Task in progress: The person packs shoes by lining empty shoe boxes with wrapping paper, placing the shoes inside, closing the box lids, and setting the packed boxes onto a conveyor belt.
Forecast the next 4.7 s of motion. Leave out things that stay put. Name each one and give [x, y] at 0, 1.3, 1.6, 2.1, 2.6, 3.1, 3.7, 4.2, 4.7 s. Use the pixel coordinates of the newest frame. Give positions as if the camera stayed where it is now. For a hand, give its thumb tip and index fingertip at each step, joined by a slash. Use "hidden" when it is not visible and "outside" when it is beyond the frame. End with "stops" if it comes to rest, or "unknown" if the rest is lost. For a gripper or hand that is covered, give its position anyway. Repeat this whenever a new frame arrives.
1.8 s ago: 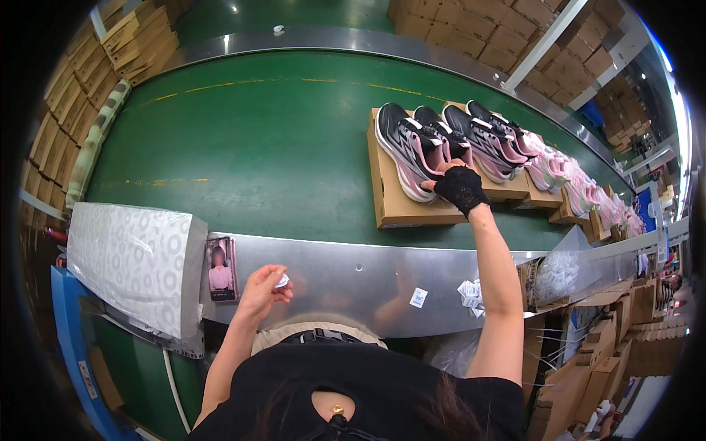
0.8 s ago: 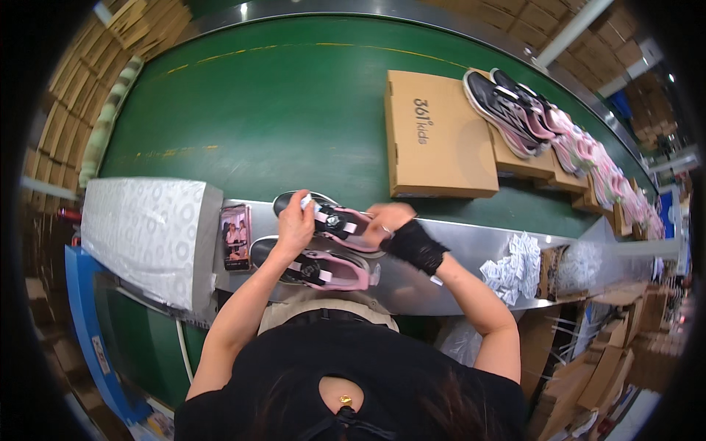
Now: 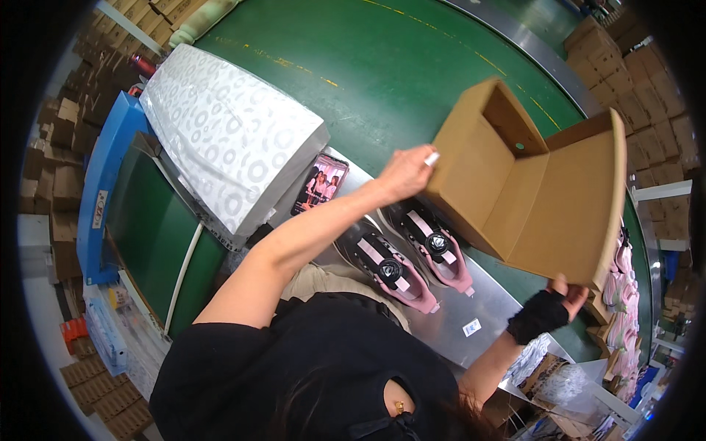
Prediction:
black and pink sneaker: [386, 268] [386, 268] [386, 268] [386, 268] [386, 268] [375, 245] [456, 134] hidden hidden
brown 361 kids shoe box: [518, 187] [482, 197] stops
white patterned wrapping paper sheet: [226, 132] [228, 134] [310, 83] [492, 147] [512, 187] [530, 180] [500, 141] [491, 136] [479, 147]
small white desiccant packet: [431, 159] [436, 197] [436, 197] [436, 197] [436, 197] [436, 197] hidden hidden hidden
left hand: [435, 166]/[437, 157] [193, 125]/[194, 125] [255, 21]/outside [499, 191]/[487, 138] [396, 121]/[374, 102] [402, 128]/[391, 133] [360, 75]/[347, 78] [441, 147]/[445, 130] [412, 229]/[417, 203]
right hand: [561, 275]/[583, 276] [467, 234]/[464, 216] [436, 220]/[441, 179] [608, 260]/[617, 261] [585, 320]/[596, 313] [393, 290]/[403, 289] [474, 154]/[473, 159] [470, 203]/[491, 185] [472, 276]/[472, 274]

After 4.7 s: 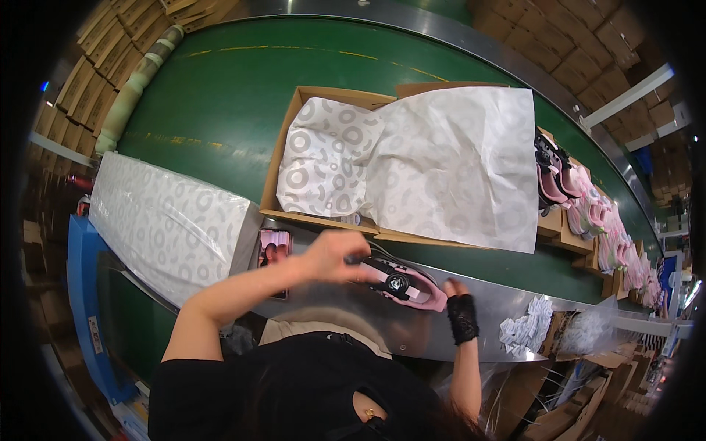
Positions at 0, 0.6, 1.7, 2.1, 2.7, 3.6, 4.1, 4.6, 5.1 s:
black and pink sneaker: [395, 281] [346, 159] hidden hidden hidden hidden hidden hidden hidden
brown 361 kids shoe box: [370, 176] [370, 176] [373, 167] [353, 177] [129, 321] [151, 408] hidden hidden hidden
black and pink sneaker: [546, 176] [546, 176] [546, 176] [546, 176] [497, 153] [423, 265] [381, 328] stops
black and pink sneaker: [565, 171] [565, 171] [565, 171] [565, 171] [528, 147] [504, 293] [424, 311] [404, 325] [404, 325]
brown 361 kids shoe box: hidden hidden [500, 195] [500, 195] [500, 195] [500, 195] [509, 188] [469, 215] [450, 249]
left hand: [371, 272]/[367, 245] [324, 168]/[320, 156] [324, 172]/[325, 175] [288, 166]/[316, 170] [130, 351]/[144, 328] [343, 235]/[338, 219] [435, 284]/[413, 276] [438, 263]/[433, 229] [368, 260]/[362, 248]
right hand: [448, 283]/[448, 280] [405, 288]/[403, 267] [420, 237]/[407, 211] [445, 219]/[438, 175] [523, 184]/[533, 165] [462, 299]/[489, 280] [471, 246]/[473, 228] [521, 255]/[538, 232] [471, 323]/[481, 315]

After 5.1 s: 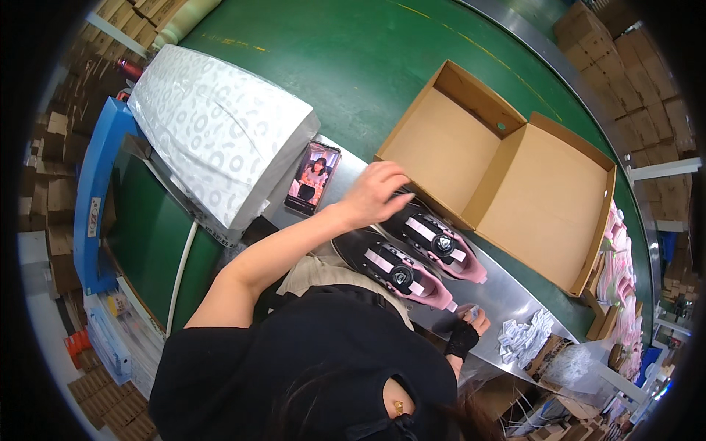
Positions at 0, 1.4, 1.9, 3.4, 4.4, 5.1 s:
black and pink sneaker: [392, 268] [392, 268] [392, 268] [431, 152] hidden hidden
black and pink sneaker: [435, 239] [435, 239] [435, 239] [435, 239] [436, 201] [459, 100]
white patterned wrapping paper sheet: [218, 130] [261, 83] [507, 157] [539, 157] [493, 139] [493, 139]
small white desiccant packet: [472, 313] [454, 180] hidden hidden hidden hidden
left hand: [406, 196]/[404, 182] outside [512, 199]/[537, 150] [415, 125]/[411, 108] [391, 235]/[415, 191] [432, 99]/[425, 115]
right hand: [472, 312]/[483, 308] [435, 218]/[460, 164] [602, 245]/[597, 238] [432, 152]/[439, 154] [456, 257]/[454, 247] [440, 248]/[444, 231]

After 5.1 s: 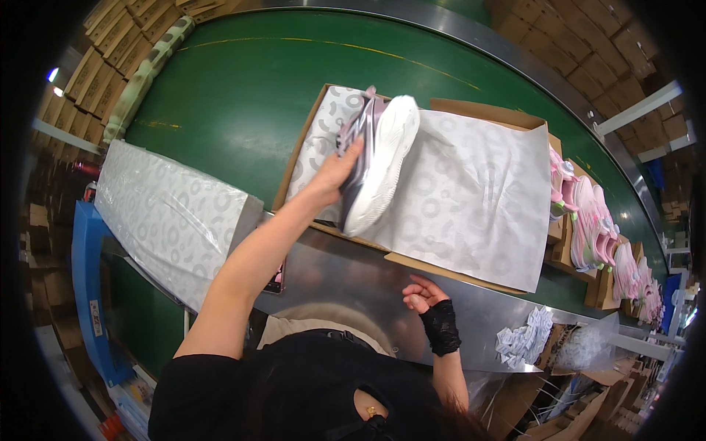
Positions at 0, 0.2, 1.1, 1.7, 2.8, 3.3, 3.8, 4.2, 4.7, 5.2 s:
black and pink sneaker: [378, 163] [396, 182] hidden hidden hidden hidden hidden hidden hidden hidden
brown 361 kids shoe box: [403, 193] [425, 183] [380, 165] [140, 246] [119, 338] stops
pink and white sneaker: [557, 187] [557, 187] [557, 187] [557, 187] [557, 187] [494, 152] [429, 280] [377, 319] stops
pink and white sneaker: hidden hidden [540, 171] [540, 171] [540, 171] [537, 153] [494, 279] [412, 290] [413, 298] [413, 298]
brown 361 kids shoe box: hidden hidden [509, 198] [509, 198] [509, 198] [509, 198] [509, 198] [509, 198] [491, 173] [462, 233]
left hand: [363, 148]/[364, 163] [395, 182]/[382, 192] [318, 155]/[340, 164] [125, 315]/[133, 291] [257, 271]/[271, 265] [281, 263]/[291, 263] [407, 238]/[405, 215] [425, 299]/[418, 273] [436, 299]/[427, 261] [397, 257]/[386, 239]
right hand: [409, 299]/[410, 277] [420, 275]/[428, 258] [437, 227]/[424, 187] [420, 292]/[426, 273] outside [508, 189]/[520, 167] [458, 286]/[481, 254] [425, 327]/[431, 311] [480, 215]/[492, 183] [532, 307]/[535, 302]

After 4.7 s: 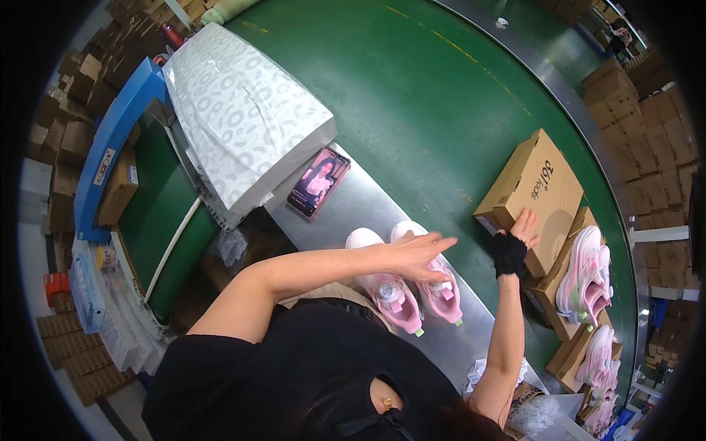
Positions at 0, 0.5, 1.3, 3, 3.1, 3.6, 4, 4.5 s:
pink and white sneaker: [386, 287] [386, 287] [386, 287] [386, 287] [386, 287] [385, 235] [488, 165] hidden
brown 361 kids shoe box: [532, 198] [498, 221] stops
white patterned wrapping paper sheet: [245, 110] [245, 110] [241, 107] [522, 199] [526, 197] [527, 185] [541, 175] [499, 174]
left hand: [447, 279]/[452, 244] [427, 230]/[424, 211] [259, 143]/[250, 126] [400, 121]/[381, 137] [403, 126]/[387, 146] [418, 147]/[416, 145] [407, 111]/[407, 108] [432, 117]/[437, 107]
right hand: [506, 236]/[528, 211] [513, 347]/[516, 344] [516, 344]/[512, 341] [539, 331]/[540, 321] [521, 325]/[521, 317] [415, 296]/[428, 285] [464, 204]/[468, 202] [475, 209]/[486, 204]

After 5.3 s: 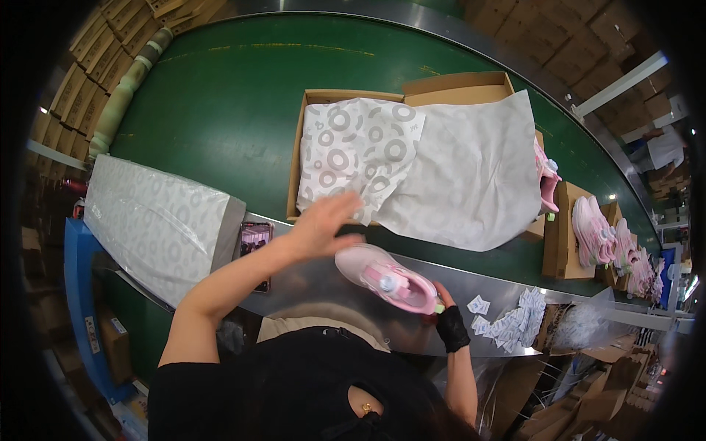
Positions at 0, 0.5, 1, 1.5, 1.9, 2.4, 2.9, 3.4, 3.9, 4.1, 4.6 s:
pink and white sneaker: [388, 280] [366, 207] [374, 161] hidden hidden hidden hidden hidden hidden hidden hidden
brown 361 kids shoe box: [397, 154] [397, 154] [403, 154] [340, 154] [331, 162] [137, 290] [145, 388] stops
pair of pink and white sneakers: [546, 179] [546, 179] [546, 179] [546, 179] [546, 179] [500, 153] [466, 204] [368, 293] [371, 300] stops
brown 361 kids shoe box: [473, 181] [473, 181] [473, 181] [473, 181] [473, 181] [473, 181] [473, 181] [473, 181] [483, 164] [462, 179] [465, 214]
left hand: [348, 242]/[358, 204] [334, 233]/[333, 196] [385, 174]/[383, 184] [293, 173]/[287, 173] [275, 154]/[301, 158] [132, 341]/[134, 319] [156, 309]/[167, 296] [390, 264]/[386, 246] [416, 290]/[404, 266] [423, 267]/[419, 227] [357, 206]/[343, 228]
right hand: [435, 297]/[433, 284] [400, 268]/[383, 256] [415, 236]/[422, 219] [385, 218]/[376, 194] [402, 201]/[385, 161] [504, 192]/[517, 164] [476, 224]/[492, 193] [394, 326]/[395, 310] [469, 209]/[478, 181] [469, 237]/[481, 204] [544, 278]/[540, 261]

